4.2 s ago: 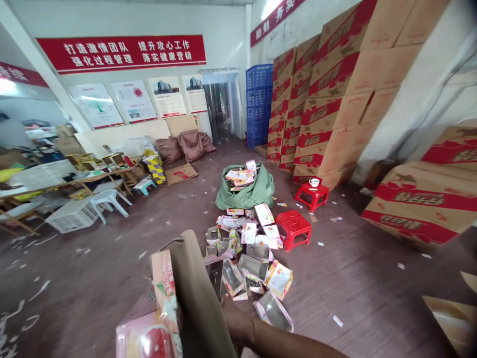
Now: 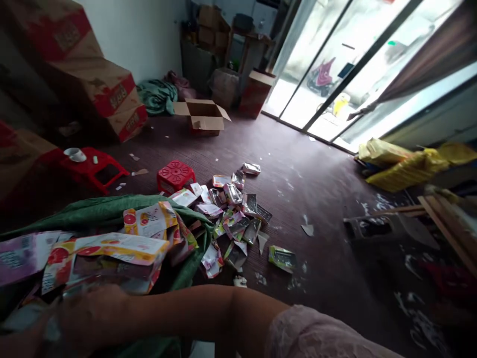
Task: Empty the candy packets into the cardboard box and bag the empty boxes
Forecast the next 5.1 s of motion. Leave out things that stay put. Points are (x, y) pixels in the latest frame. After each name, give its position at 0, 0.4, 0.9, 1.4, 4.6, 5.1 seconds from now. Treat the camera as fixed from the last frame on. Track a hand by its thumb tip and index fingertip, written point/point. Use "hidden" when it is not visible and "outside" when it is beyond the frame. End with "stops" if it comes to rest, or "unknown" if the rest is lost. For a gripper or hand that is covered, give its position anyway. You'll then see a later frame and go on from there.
lime green empty candy box: (282, 259) (282, 259) (282, 259) (281, 256) hidden (125, 292)
bunch of pink and green empty candy boxes: (235, 231) (235, 231) (235, 231) (235, 231) hidden (85, 288)

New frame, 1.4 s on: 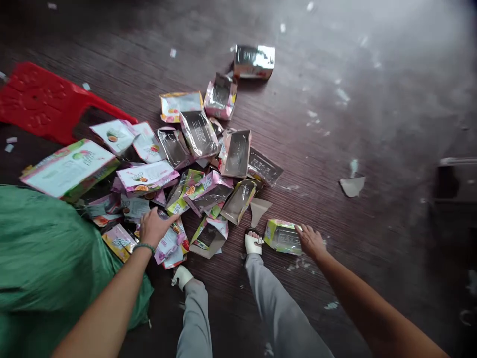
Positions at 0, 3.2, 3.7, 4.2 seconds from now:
lime green empty candy box: (283, 237) hidden outside outside
bunch of pink and green empty candy boxes: (201, 204) hidden outside hidden

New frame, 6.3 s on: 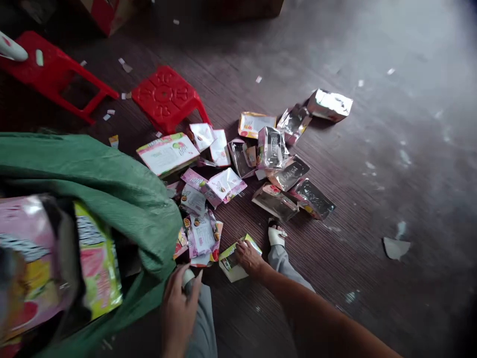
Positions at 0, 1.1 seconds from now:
green and white empty candy box: (238, 259) (219, 234)
yellow and pink empty candy box: (180, 243) (186, 234)
left hand: (195, 276)/(188, 264) (193, 226)/(184, 227)
right hand: (237, 256)/(235, 254) (223, 235)/(232, 231)

